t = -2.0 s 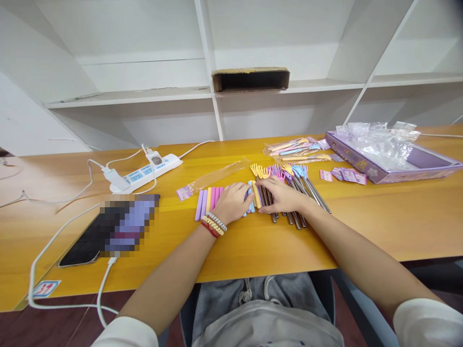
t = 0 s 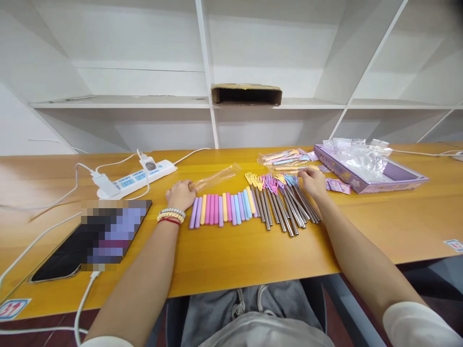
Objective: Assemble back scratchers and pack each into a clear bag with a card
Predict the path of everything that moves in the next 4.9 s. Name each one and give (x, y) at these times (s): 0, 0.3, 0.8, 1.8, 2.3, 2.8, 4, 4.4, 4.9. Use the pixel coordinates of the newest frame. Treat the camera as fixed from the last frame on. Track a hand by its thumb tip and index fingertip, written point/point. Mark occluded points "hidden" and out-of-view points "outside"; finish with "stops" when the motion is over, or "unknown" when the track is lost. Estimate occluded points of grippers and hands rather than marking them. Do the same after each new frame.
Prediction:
clear plastic bag: (213, 178) (210, 178) (209, 179) (283, 269) (274, 250) (262, 249) (236, 254) (233, 257) (233, 257)
small purple printed card: hidden hidden hidden hidden (245, 181) (243, 188) (252, 202) (250, 202) (276, 179)
left hand: (196, 188)/(193, 183) (192, 185)/(192, 182) (189, 188)/(190, 181) (243, 224)/(248, 223) (242, 197)/(234, 178) (246, 200)/(248, 204) (249, 207)/(251, 204) (248, 209)/(251, 207) (246, 208)/(249, 203)
right hand: (300, 173)/(297, 175) (296, 172)/(294, 175) (295, 172)/(293, 176) (276, 192)/(266, 205) (255, 214)/(256, 210) (254, 212)/(251, 192) (264, 196)/(261, 194) (260, 202)/(256, 199) (284, 174)/(283, 177)

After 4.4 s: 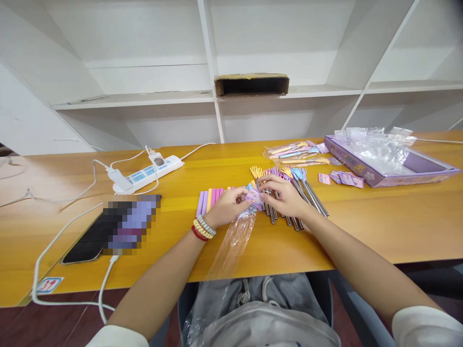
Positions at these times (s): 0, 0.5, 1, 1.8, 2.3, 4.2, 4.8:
clear plastic bag: (233, 248) (232, 248) (233, 252) (232, 252) (243, 250) (218, 168) (215, 170)
small purple printed card: (252, 195) (279, 172) (299, 173) (338, 176) (338, 176) hidden hidden
left hand: (251, 202)/(255, 200) (250, 201)/(252, 196) (247, 198)/(246, 181) (254, 203)/(254, 185) (253, 201)/(253, 204) (202, 180)/(191, 178) (211, 181)/(203, 182)
right hand: (263, 196)/(259, 193) (289, 167)/(288, 170) unknown

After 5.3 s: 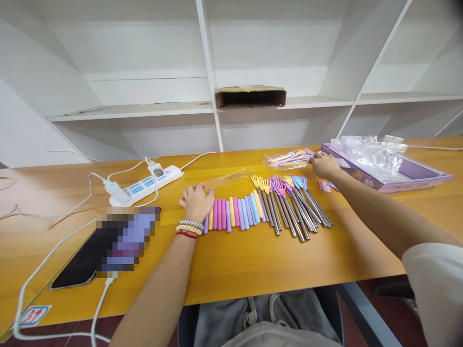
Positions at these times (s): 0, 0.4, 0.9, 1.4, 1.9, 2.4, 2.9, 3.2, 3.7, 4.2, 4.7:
yellow telescopic back scratcher: (297, 163) hidden (266, 208) (228, 182) (230, 188) (235, 188) (239, 192) (251, 187) hidden hidden hidden
clear bag with purple header card: (298, 163) (299, 177) (267, 206) (223, 178) (220, 184) (223, 187) (219, 188) (226, 184) (212, 176) (212, 180) (226, 231)
left hand: (210, 188)/(205, 188) (229, 188)/(231, 189) (266, 220)/(262, 222) (240, 191)/(238, 193) (246, 194)/(242, 195) (235, 187)/(236, 191) (237, 190)/(236, 191) (215, 180)/(218, 182) (194, 175)/(195, 176) (198, 180)/(198, 177) (231, 194)/(233, 187)
right hand: (313, 164)/(310, 163) (299, 169)/(288, 166) (268, 200)/(254, 199) (274, 200)/(271, 199) (265, 206)/(264, 202) (272, 200)/(269, 197) (272, 201)/(268, 196) (279, 194)/(277, 190) (326, 160)/(323, 168) (317, 177)/(320, 169) (311, 169)/(304, 172)

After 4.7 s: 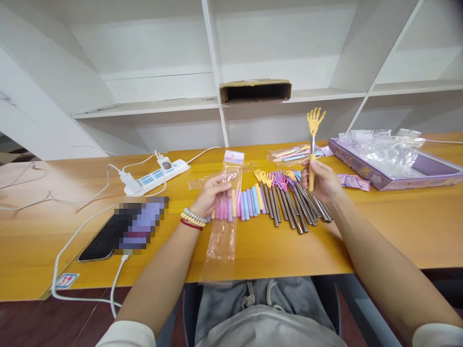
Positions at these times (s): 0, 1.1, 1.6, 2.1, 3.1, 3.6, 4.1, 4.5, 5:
yellow telescopic back scratcher: (313, 149) (308, 165) (283, 192) (272, 183) (280, 166) (276, 171) (260, 178) (268, 176) (257, 189)
clear bag with purple header card: (225, 218) (223, 178) (218, 178) stops
left hand: (231, 185)/(234, 179) (215, 178)/(217, 184) (259, 205)/(262, 195) (247, 193)/(250, 191) (197, 176)/(198, 174) (190, 175)/(187, 172) (166, 173)/(168, 175) (219, 178)/(219, 185) (236, 184)/(236, 196)
right hand: (311, 162)/(305, 166) (301, 167)/(299, 176) (282, 185)/(268, 194) (289, 173)/(287, 186) (370, 155)/(370, 166) (374, 159)/(379, 164) (346, 164)/(354, 166) (309, 167)/(309, 166) (280, 191)/(279, 183)

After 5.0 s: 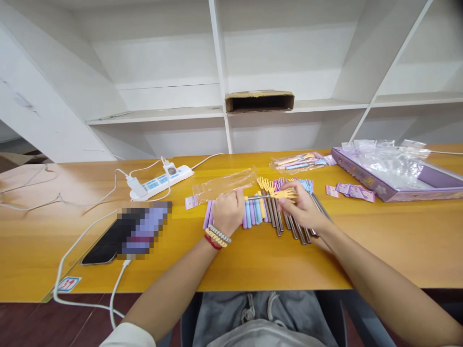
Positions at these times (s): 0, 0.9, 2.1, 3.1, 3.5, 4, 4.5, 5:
yellow telescopic back scratcher: (260, 197) (260, 194) (273, 177) (258, 194) (265, 195) (281, 209) (286, 218) (281, 229)
left hand: (239, 191)/(239, 203) (249, 197)/(239, 198) (190, 183)/(190, 181) (246, 197)/(243, 201) (256, 200)/(252, 205) (266, 211)/(266, 210) (275, 226)/(263, 220) (271, 234)/(252, 225)
right hand: (283, 199)/(283, 192) (282, 191)/(282, 192) (374, 167)/(378, 167) (276, 190)/(277, 187) (281, 187)/(281, 182) (265, 212)/(270, 217) (265, 213)/(275, 226) (263, 222)/(270, 232)

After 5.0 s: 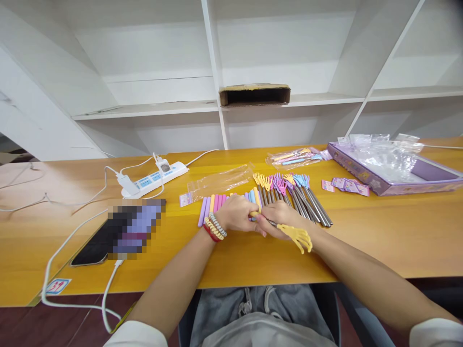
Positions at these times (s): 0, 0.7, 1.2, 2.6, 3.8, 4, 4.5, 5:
yellow telescopic back scratcher: (276, 226) (275, 215) (282, 213) (276, 225) (286, 209) (286, 208) (275, 185) (287, 179)
left hand: (266, 231)/(248, 221) (266, 225)/(250, 217) (269, 218)/(256, 215) (261, 227)/(244, 220) (268, 213)/(259, 215) (267, 212)/(258, 215) (274, 211)/(259, 204) (294, 217)/(277, 194)
right hand: (258, 218)/(266, 228) (258, 212)/(273, 221) (258, 207)/(269, 224) (260, 220)/(273, 228) (262, 203)/(273, 222) (263, 201)/(274, 222) (266, 191)/(273, 189) (278, 170)/(291, 182)

